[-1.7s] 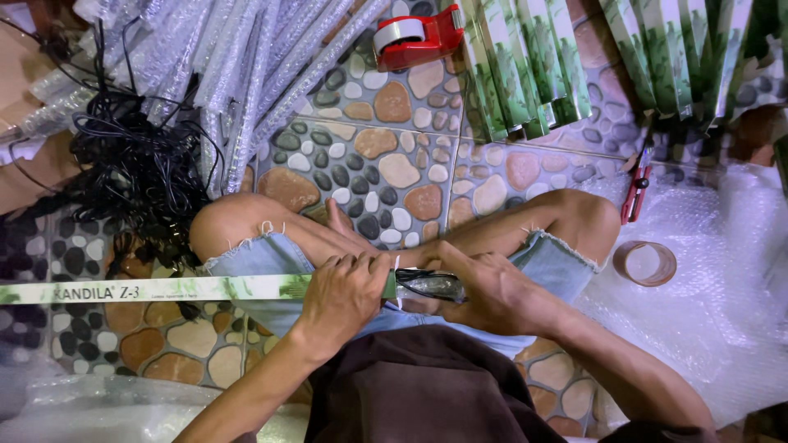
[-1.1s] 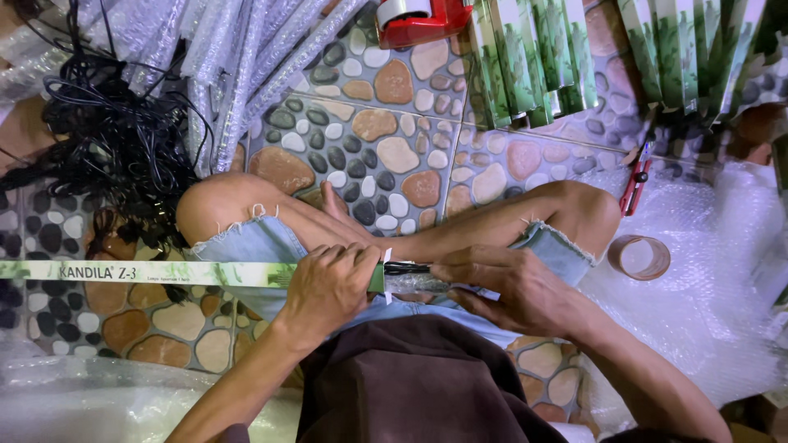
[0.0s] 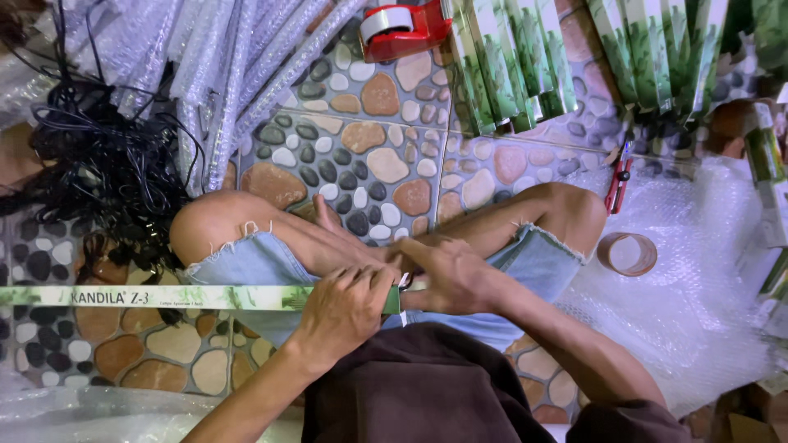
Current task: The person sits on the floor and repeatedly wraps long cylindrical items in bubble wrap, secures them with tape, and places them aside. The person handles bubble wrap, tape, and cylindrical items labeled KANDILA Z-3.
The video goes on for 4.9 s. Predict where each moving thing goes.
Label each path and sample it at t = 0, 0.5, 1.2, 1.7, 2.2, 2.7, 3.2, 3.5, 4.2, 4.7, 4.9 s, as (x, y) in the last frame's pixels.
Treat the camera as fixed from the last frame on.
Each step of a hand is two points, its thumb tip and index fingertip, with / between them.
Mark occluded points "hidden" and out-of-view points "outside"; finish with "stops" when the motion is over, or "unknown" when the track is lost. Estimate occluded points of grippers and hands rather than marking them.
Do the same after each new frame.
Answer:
green and white KANDILA Z-3 box: (193, 297) (199, 293) (203, 291) (204, 292) (204, 287) (218, 296) (215, 302) (204, 303) (214, 304) (217, 283) (271, 101)
bubble-wrapped tube lamp with cord: (405, 282) (449, 263) hidden hidden hidden hidden hidden hidden hidden hidden hidden
left hand: (380, 298)/(380, 291) (379, 293)/(374, 277) (390, 309)/(381, 303) (385, 307)/(383, 302) (389, 307)/(391, 313) (425, 276)/(400, 255) (421, 270)/(418, 254) (421, 267)/(414, 247) (412, 265)/(427, 234) (351, 287)/(359, 271) (406, 233)/(424, 204)
right hand: (394, 307)/(395, 271) (468, 283)/(477, 255) (419, 334)/(413, 329) (410, 317)/(409, 308) (406, 307)/(405, 299) (437, 269)/(432, 261) (438, 247)/(427, 247) (424, 262)/(423, 250) (416, 281)/(415, 255) (383, 306)/(397, 276) (426, 250)/(433, 221)

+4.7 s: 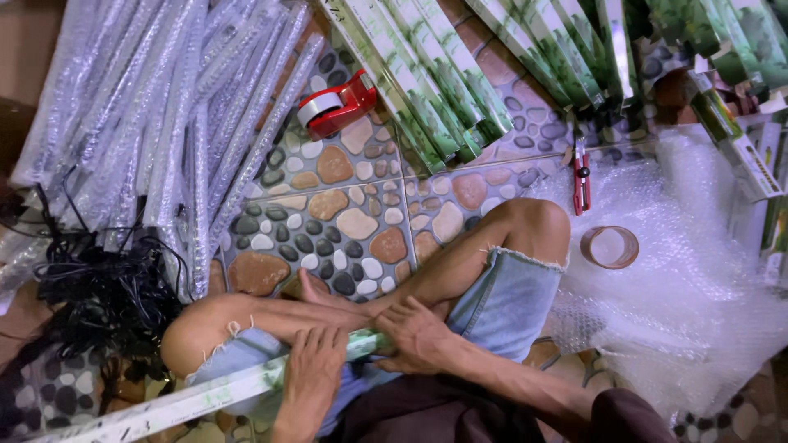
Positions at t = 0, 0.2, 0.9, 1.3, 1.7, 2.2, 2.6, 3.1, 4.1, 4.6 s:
green and white KANDILA Z-3 box: (203, 397) (218, 223) (424, 24) (424, 24) (424, 24) (424, 24) (424, 24) hidden hidden hidden
green and white KANDILA Z-3 box: (618, 47) (618, 47) (618, 47) outside (424, 87) outside outside outside (133, 411) (110, 436)
bubble-wrapped tube lamp with cord: hidden hidden hidden hidden hidden hidden (155, 86) (320, 182) (400, 225) (413, 259)
left hand: (341, 360)/(346, 342) (367, 302)/(376, 272) (319, 267)/(310, 246) (314, 257)/(307, 238) (330, 260)/(330, 241) (228, 284)/(208, 262) (179, 195)/(155, 188) (368, 339)/(330, 294) (248, 316)/(241, 305) (219, 281)/(184, 266)
right hand: (373, 372)/(381, 338) (402, 306)/(402, 277) (502, 76)/(514, 66) (609, 88)/(633, 74) (549, 227)/(546, 210) (375, 429)/(367, 402) (331, 389)/(321, 349) (311, 267)/(313, 230) (600, 310)/(593, 279) (603, 322)/(591, 295)

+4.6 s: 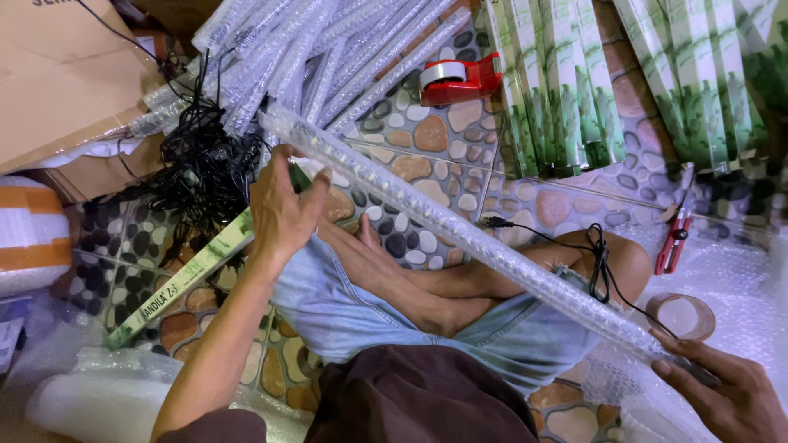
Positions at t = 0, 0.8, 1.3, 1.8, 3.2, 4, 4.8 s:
green and white KANDILA Z-3 box: (203, 265) (200, 297) (263, 324) (247, 299) (202, 275) (208, 298) (214, 292)
bubble-wrapped tube lamp with cord: (480, 244) (534, 298) (510, 312) (488, 300) (382, 196) (435, 276) (451, 297)
left hand: (327, 180)/(301, 158) (324, 269)/(330, 256) (430, 322)/(457, 304) (416, 318)/(418, 287) (322, 240)/(308, 214) (378, 305)/(371, 274) (376, 314)/(389, 293)
right hand: (658, 374)/(654, 345) (777, 357)/(760, 317) (543, 334)/(534, 307) (532, 322)/(531, 287) (512, 263)/(529, 280) (484, 288)/(482, 243) (448, 289)/(445, 292)

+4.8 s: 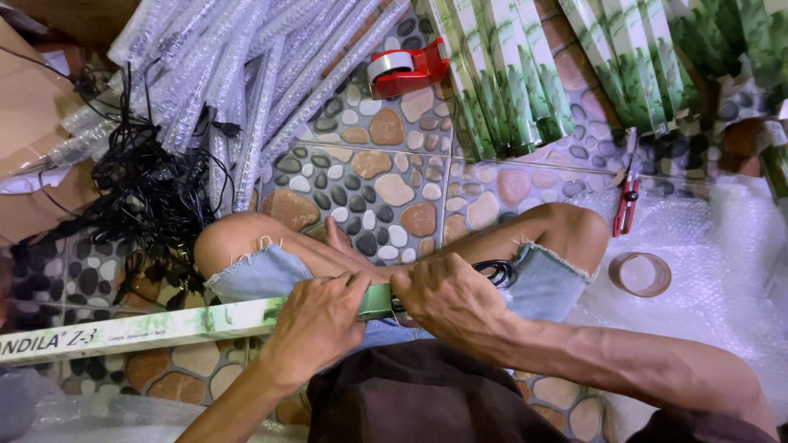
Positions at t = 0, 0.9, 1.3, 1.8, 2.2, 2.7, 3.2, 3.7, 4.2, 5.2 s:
green and white KANDILA Z-3 box: (172, 327) (166, 313) (175, 330) (181, 317) (196, 302) (200, 295) (211, 310) (230, 320) stops
bubble-wrapped tube lamp with cord: (425, 293) (422, 303) (411, 297) (407, 319) (407, 314) (423, 331) (419, 334) (426, 326) (403, 319) (414, 347)
left hand: (352, 322)/(362, 298) (363, 327)/(365, 306) (354, 323)/(351, 306) (363, 321)/(367, 318) (350, 319)/(363, 311) (352, 309)/(362, 314) (388, 320)/(373, 320) (368, 306)/(372, 325) (405, 320)/(386, 333) (377, 354)/(386, 344)
right hand: (421, 285)/(418, 289) (417, 299)/(418, 316) (446, 299)/(442, 292) (417, 314)/(418, 320) (428, 317)/(409, 316) (425, 342)/(410, 318) (412, 351)/(397, 323) (411, 343)/(431, 317) (403, 339)/(415, 341) (412, 349)/(414, 348)

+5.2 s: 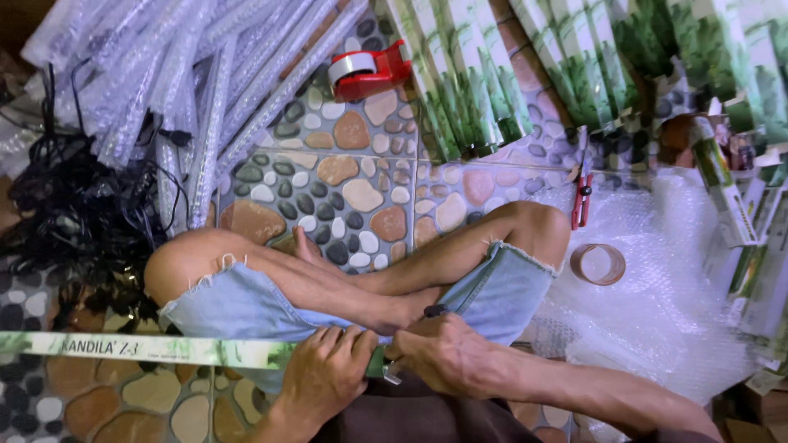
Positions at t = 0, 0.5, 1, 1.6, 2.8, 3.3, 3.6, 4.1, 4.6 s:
green and white KANDILA Z-3 box: (185, 351) (180, 377) (119, 403) (121, 422) (167, 379) (176, 342) (147, 338) (70, 357) (235, 332)
bubble-wrapped tube lamp with cord: (394, 359) (401, 338) (408, 317) (386, 362) hidden hidden hidden hidden hidden
left hand: (354, 369)/(363, 359) (386, 380)/(366, 365) (341, 340)/(346, 324) (375, 357)/(347, 340) (352, 395)/(355, 368) (370, 330)/(364, 307) (369, 324)/(364, 295) (362, 313)/(351, 294) (330, 316)/(332, 274)
right hand: (392, 362)/(394, 361) (364, 374)/(366, 364) (446, 330)/(439, 324) (406, 386)/(396, 361) (357, 378)/(358, 381) (386, 317)/(386, 282) (369, 324)/(374, 301) (365, 318)/(365, 314) (364, 294)/(370, 267)

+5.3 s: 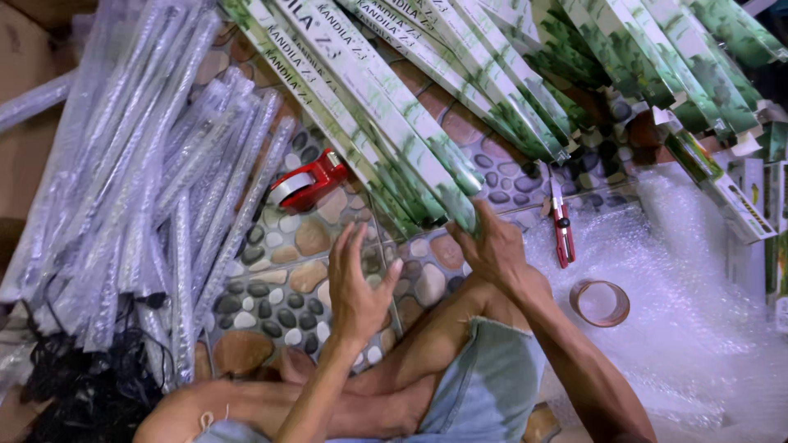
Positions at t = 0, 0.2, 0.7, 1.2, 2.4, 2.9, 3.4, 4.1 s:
green and white KANDILA Z-3 box: (376, 105) (392, 59) (396, 32) (396, 32) hidden hidden hidden hidden
green and white KANDILA Z-3 box: hidden hidden (494, 59) (493, 43) outside (347, 430) outside outside
bubble-wrapped tube lamp with cord: (34, 101) (34, 101) (34, 101) (34, 101) (34, 101) outside outside (460, 209)
left hand: (398, 267)/(365, 230) (397, 194)/(355, 195) (420, 177)/(370, 173) (395, 266)/(366, 245) outside outside outside outside/(343, 435)
right hand: (452, 236)/(465, 213) (440, 171)/(452, 144) (417, 173)/(422, 138) (527, 144)/(555, 123) outside (248, 410)/(253, 373) outside/(289, 394) (523, 374)/(530, 361)

